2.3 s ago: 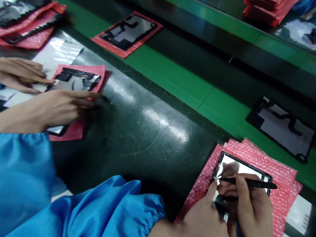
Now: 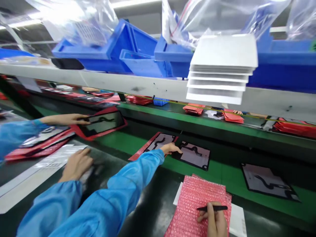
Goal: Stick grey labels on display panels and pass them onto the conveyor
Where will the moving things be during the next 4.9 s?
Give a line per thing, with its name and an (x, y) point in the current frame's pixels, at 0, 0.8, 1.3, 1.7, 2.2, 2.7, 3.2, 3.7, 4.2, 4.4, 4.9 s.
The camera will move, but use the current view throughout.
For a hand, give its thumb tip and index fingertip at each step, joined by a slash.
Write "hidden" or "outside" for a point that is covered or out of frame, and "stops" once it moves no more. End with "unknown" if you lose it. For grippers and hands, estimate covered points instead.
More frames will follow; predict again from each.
black tweezers: hidden (269, 236) outside outside outside outside (239, 228) (239, 228) (250, 226) (268, 228) (261, 221)

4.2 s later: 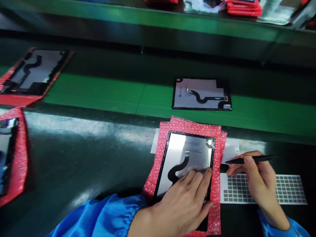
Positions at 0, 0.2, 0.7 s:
black tweezers: (249, 159) (268, 156) (259, 149)
left hand: (212, 200)/(211, 171) (215, 195)/(210, 173) (234, 186)/(235, 156)
right hand: (245, 156)/(240, 158) (258, 153)/(254, 153) (253, 147)/(249, 147)

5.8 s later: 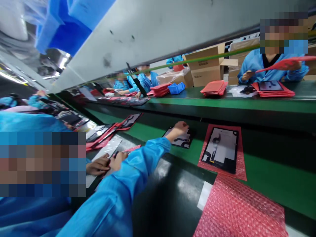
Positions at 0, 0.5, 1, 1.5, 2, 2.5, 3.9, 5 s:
display panel with flex cable: (179, 137) (186, 149) (198, 168) outside outside outside stops

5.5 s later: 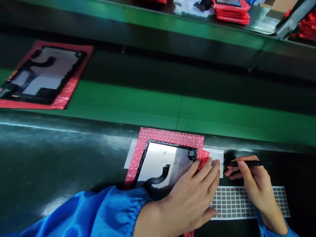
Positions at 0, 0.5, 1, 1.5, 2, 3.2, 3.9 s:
black tweezers: (245, 164) (247, 163) (256, 167) (249, 161) (255, 163) (176, 164) (174, 162)
left hand: (219, 210)/(220, 171) (218, 209)/(219, 171) (214, 230)/(216, 184) (215, 214)/(216, 171) (215, 216)/(216, 171) (170, 209)/(164, 205) (165, 207)/(159, 200)
right hand: (238, 162)/(235, 161) (237, 162)/(234, 161) (246, 162)/(244, 162) (243, 157)/(243, 158) (249, 159)/(246, 160) (161, 165)/(171, 165) (162, 158)/(168, 161)

